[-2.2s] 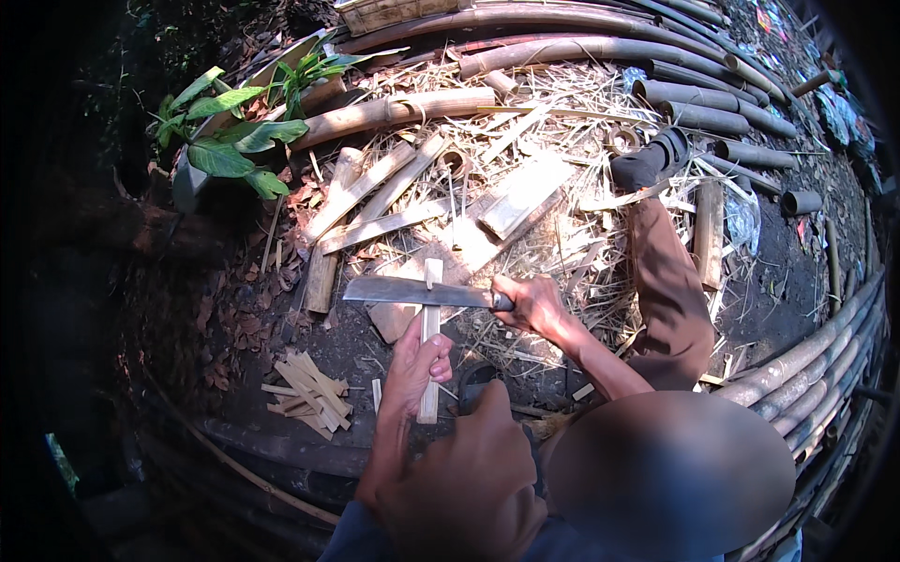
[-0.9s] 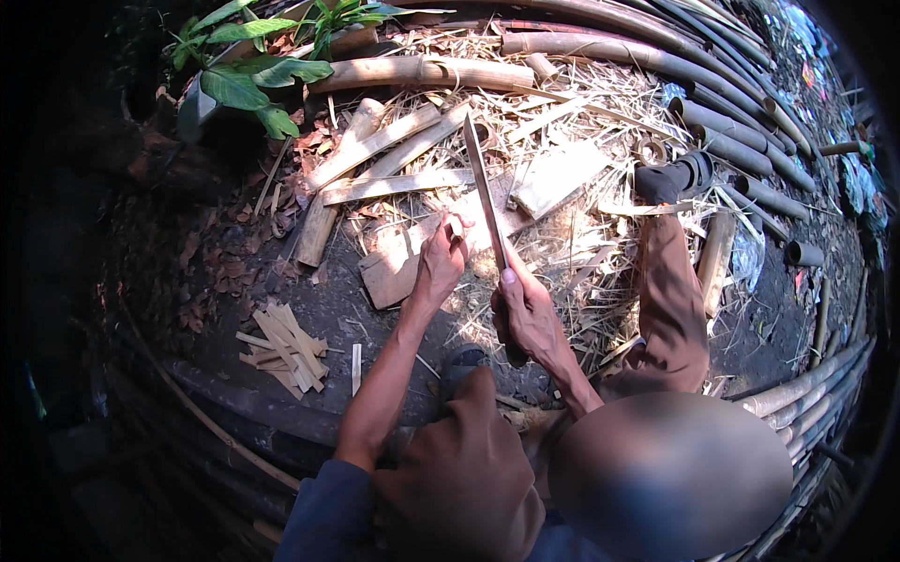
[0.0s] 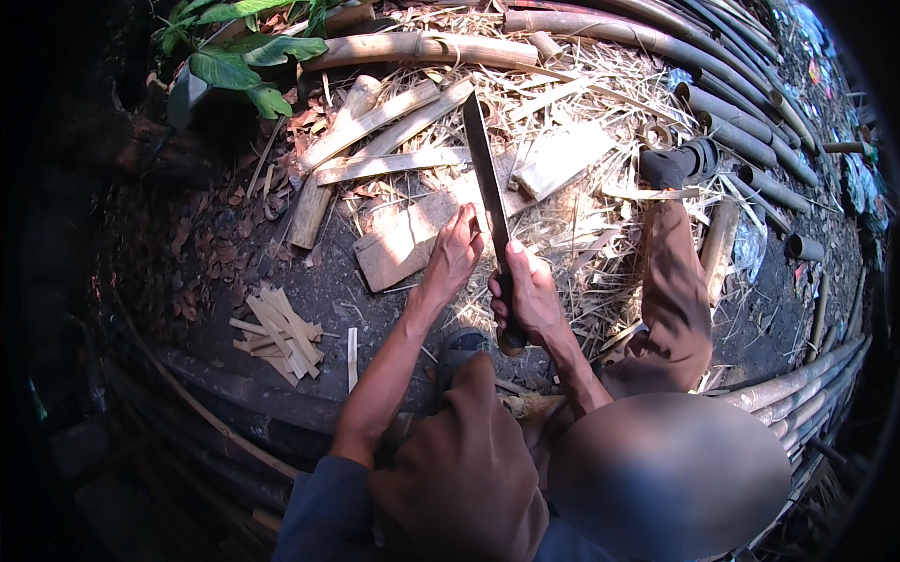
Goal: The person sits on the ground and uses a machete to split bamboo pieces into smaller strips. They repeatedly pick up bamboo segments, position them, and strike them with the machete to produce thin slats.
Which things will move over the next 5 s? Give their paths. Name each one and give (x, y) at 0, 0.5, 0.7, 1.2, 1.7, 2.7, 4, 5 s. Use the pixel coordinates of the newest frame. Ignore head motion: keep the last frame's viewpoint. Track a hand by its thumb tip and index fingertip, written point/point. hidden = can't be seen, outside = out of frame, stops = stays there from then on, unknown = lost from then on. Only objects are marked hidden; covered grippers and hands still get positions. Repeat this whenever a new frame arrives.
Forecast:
machete: (495, 218) (494, 217) (495, 215) (493, 207) (483, 204) (474, 254) (494, 214) (497, 212)
pale bamboo slat: (477, 225) (476, 222) (479, 221) (484, 216) (465, 221) (426, 222) (476, 221) (482, 218)
left hand: (479, 232)/(476, 212) (477, 232)/(472, 210) (478, 229)/(479, 212) (486, 226)/(491, 210) (465, 241)/(452, 214) (384, 212)/(398, 224) (475, 230)/(478, 214) (487, 225)/(478, 199)
right hand: (511, 246)/(490, 264) (508, 245)/(494, 283) (510, 245)/(496, 274) (503, 243)/(495, 222) (494, 247)/(496, 219) (483, 273)/(480, 286) (509, 248)/(491, 269) (508, 246)/(487, 251)

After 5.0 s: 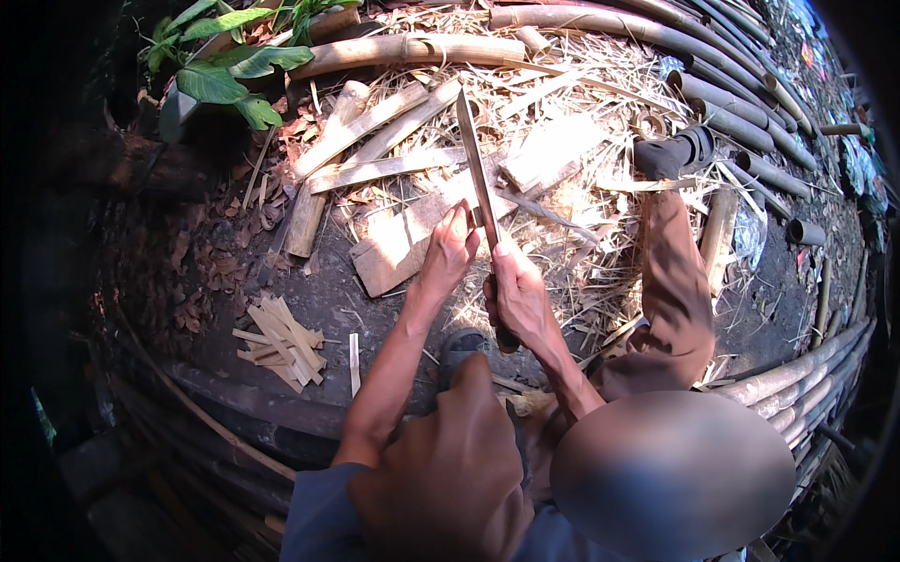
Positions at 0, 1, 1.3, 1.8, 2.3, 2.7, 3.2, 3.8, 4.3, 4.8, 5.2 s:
machete: (487, 214) (483, 208) (480, 202) (483, 211) (478, 206) (460, 225) (453, 219) (462, 234) (462, 230) (492, 246) (562, 241)
pale bamboo slat: (474, 219) (475, 217) (475, 215) (467, 218) (481, 208) (461, 224) (454, 247) (481, 228) (468, 212) (409, 190) (413, 187)
thin bamboo slat: hidden hidden hidden hidden hidden hidden hidden hidden (497, 173) (497, 173) (504, 146)
left hand: (479, 226)/(469, 200) (481, 227)/(479, 212) (478, 226)/(478, 206) (436, 275)/(417, 247) (446, 271)/(442, 255) (435, 211)/(434, 236) (360, 247)/(387, 262) (490, 256)/(435, 193) (456, 214)/(449, 175) (408, 185)/(395, 175) (485, 187)/(486, 187)
right hand: (499, 248)/(479, 253) (488, 248)/(484, 219) (491, 254)/(488, 230) (501, 250)/(504, 217) (492, 247)/(504, 225) (472, 254)/(486, 231) (468, 276)/(477, 257) (471, 267)/(483, 268) (470, 267)/(480, 268) (498, 281)/(498, 283) (557, 274)/(559, 271)

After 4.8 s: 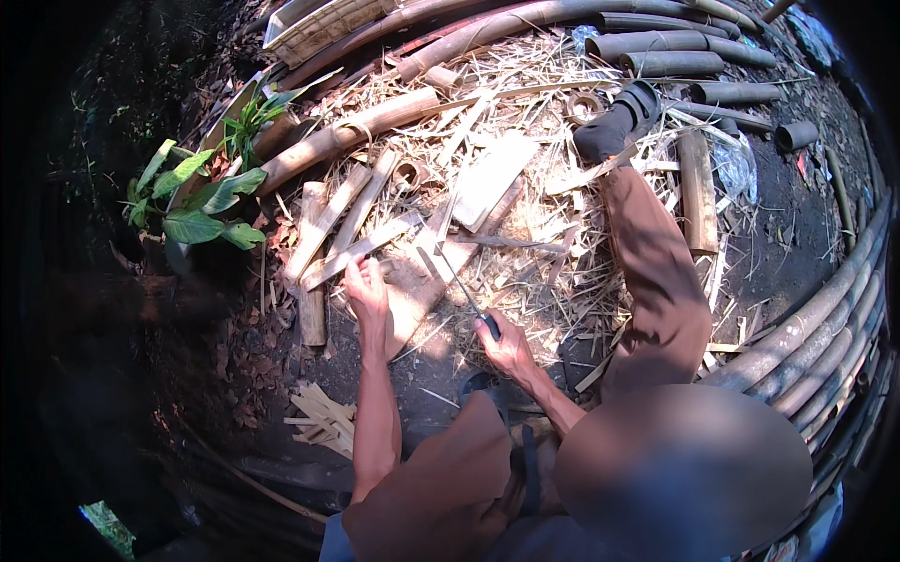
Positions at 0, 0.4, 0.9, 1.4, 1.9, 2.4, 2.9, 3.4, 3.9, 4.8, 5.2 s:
machete: (465, 291) (529, 263) (480, 293) (454, 305) (474, 290) (471, 282) (462, 299) (451, 295) (457, 287) (487, 279) (481, 282)
thin bamboo slat: (443, 221) (440, 198) (395, 254) (397, 276) (410, 270) (421, 266) (404, 307) (397, 288) (400, 281) (337, 358) (324, 421)
left hand: (376, 262)/(364, 256) (447, 237)/(451, 235) (379, 247)/(377, 237) (375, 283)/(389, 289) (378, 277)/(393, 289) (437, 254)/(418, 238) (372, 305)/(394, 306) (371, 289)/(381, 295) (372, 289)/(376, 296) (338, 391)/(342, 379) (357, 396)/(347, 394)
right hand: (478, 322)/(484, 321) (532, 297)/(539, 291) (490, 325)/(496, 326) (466, 329)/(476, 323) (484, 318)/(497, 324) (486, 312)/(494, 324) (476, 323)/(491, 328) (470, 325)/(483, 323) (472, 316)/(486, 324) (500, 303)/(508, 318) (502, 301)/(510, 318)

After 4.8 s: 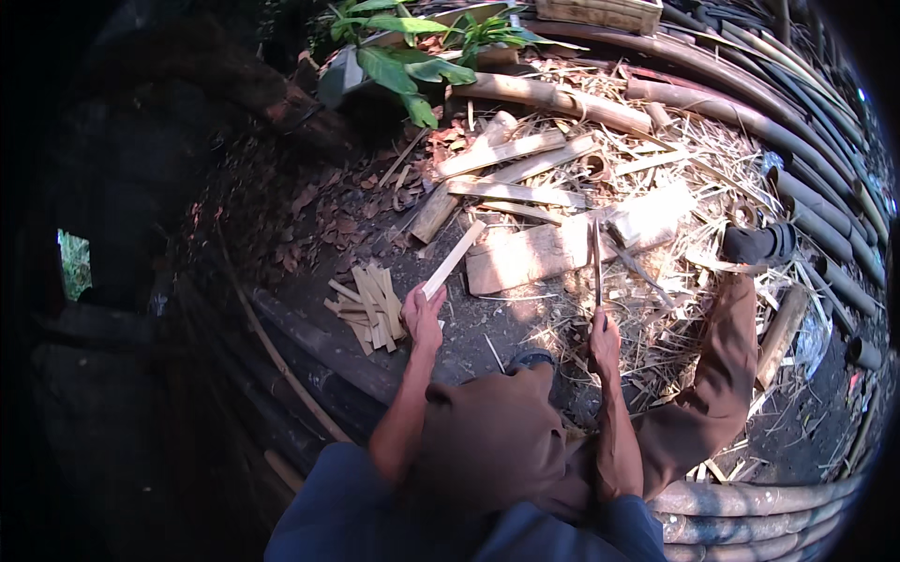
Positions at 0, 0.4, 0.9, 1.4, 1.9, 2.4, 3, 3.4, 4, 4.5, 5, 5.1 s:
machete: (598, 284) (590, 284) (590, 292) (590, 291) (544, 278) (594, 260) (586, 246) (584, 247) (580, 243) (584, 223) (581, 225) (586, 216)
pale bamboo slat: (522, 211) (522, 211) (513, 216) (524, 215) (539, 240) (557, 229) (572, 250) (572, 249) (570, 249) (577, 239) (574, 229) (579, 223)
thin bamboo slat: (453, 260) (385, 307) (398, 295) (398, 295) (398, 295) (398, 295) (398, 295) (398, 295) (398, 295) (398, 295) hidden hidden
left hand: (416, 291)/(423, 284) (419, 308)/(409, 300) (530, 206)/(523, 211) (537, 230)/(526, 210) (512, 222)/(505, 210) (558, 239)/(558, 224) (572, 260)/(576, 239) (572, 259)/(576, 245) (572, 260)/(574, 248) (577, 253)/(579, 238) (550, 281)/(539, 246) (540, 287)/(526, 252)
right hand: (597, 309)/(591, 326) (597, 308)/(591, 327) (591, 320)/(584, 334) (587, 315)/(580, 326) (550, 315)/(556, 322) (585, 306)/(603, 279) (593, 270)/(578, 289) (592, 269)/(579, 289) (585, 273)/(577, 262) (583, 269)/(585, 249) (580, 260)/(585, 242) (586, 260)/(589, 242)

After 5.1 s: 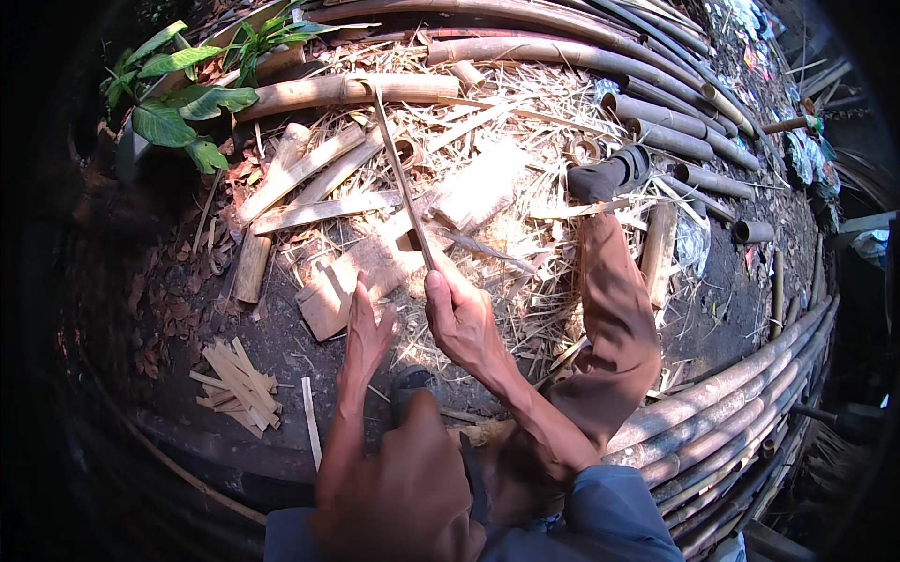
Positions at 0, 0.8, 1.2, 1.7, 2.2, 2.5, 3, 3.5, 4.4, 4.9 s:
machete: (416, 225) (412, 247) (394, 244) (418, 267) (402, 262) (395, 268) (384, 266) (419, 275) (431, 295) (431, 295)
pale bamboo slat: (409, 242) (417, 238) (408, 233) (416, 253) (378, 255) (375, 256) (380, 253) (379, 258) (342, 269) (342, 269)
thin bamboo slat: hidden hidden hidden hidden hidden hidden hidden hidden (594, 149) (470, 153)
left hand: (390, 308)/(361, 274) (360, 323)/(358, 309) (352, 326)/(354, 318) (332, 287)/(351, 302) (355, 247)/(365, 268) (353, 247)/(361, 265) (369, 243)/(375, 261) (349, 244)/(359, 257) (323, 309)/(322, 304) (412, 219)/(378, 196)
right hand: (430, 279)/(427, 252) (423, 277)/(434, 253) (413, 284)/(422, 257) (422, 286)/(421, 284) (411, 300)/(426, 300) (403, 299)/(407, 310) (410, 299)/(413, 308) (426, 303)/(435, 311) (554, 153)/(558, 142) (476, 231)/(473, 218)

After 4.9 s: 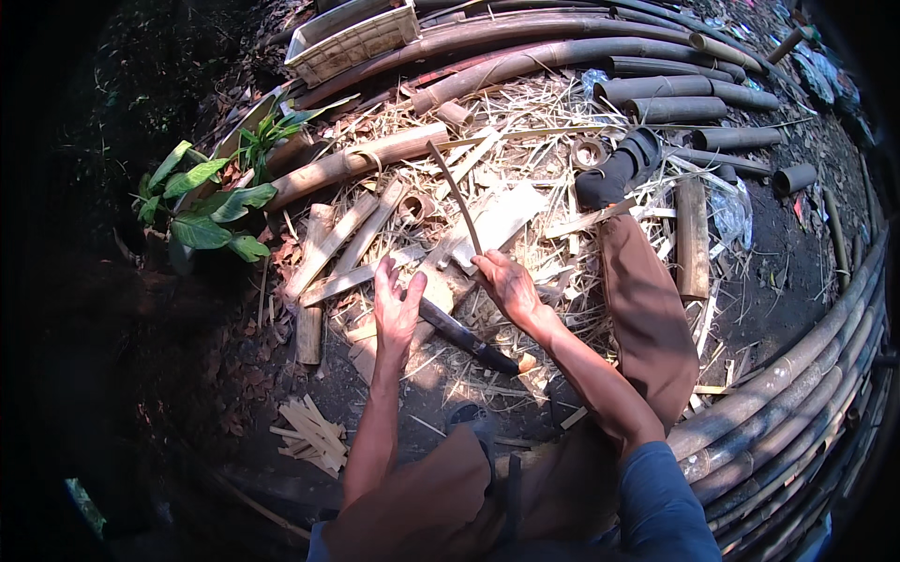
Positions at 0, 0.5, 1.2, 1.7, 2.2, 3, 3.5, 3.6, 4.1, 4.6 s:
machete: (464, 339) (464, 339) (464, 339) (455, 333) (478, 328) (435, 346) (458, 335) (481, 329) (446, 338) (435, 341)
thin bamboo slat: (458, 201) (428, 334) (417, 349) (393, 353) (382, 320) (400, 321) (383, 306) (419, 305) (395, 329) (389, 319)
left hand: (415, 279)/(387, 264) (410, 307)/(392, 299) (411, 339)/(409, 322) (355, 345)/(365, 337) (348, 327)/(354, 319) (375, 323)/(393, 331) (417, 309)/(413, 300) (427, 319)/(425, 312) (371, 343)/(380, 341) (363, 334)/(378, 334)
right hand: (484, 272)/(479, 261) (469, 389)/(466, 383) (463, 363)/(470, 382) (471, 351)/(475, 337) (489, 367)/(503, 362) (467, 369)/(482, 368) (483, 365)/(488, 370) (496, 361)/(502, 363) (463, 373)/(480, 371) (460, 375)/(472, 368)

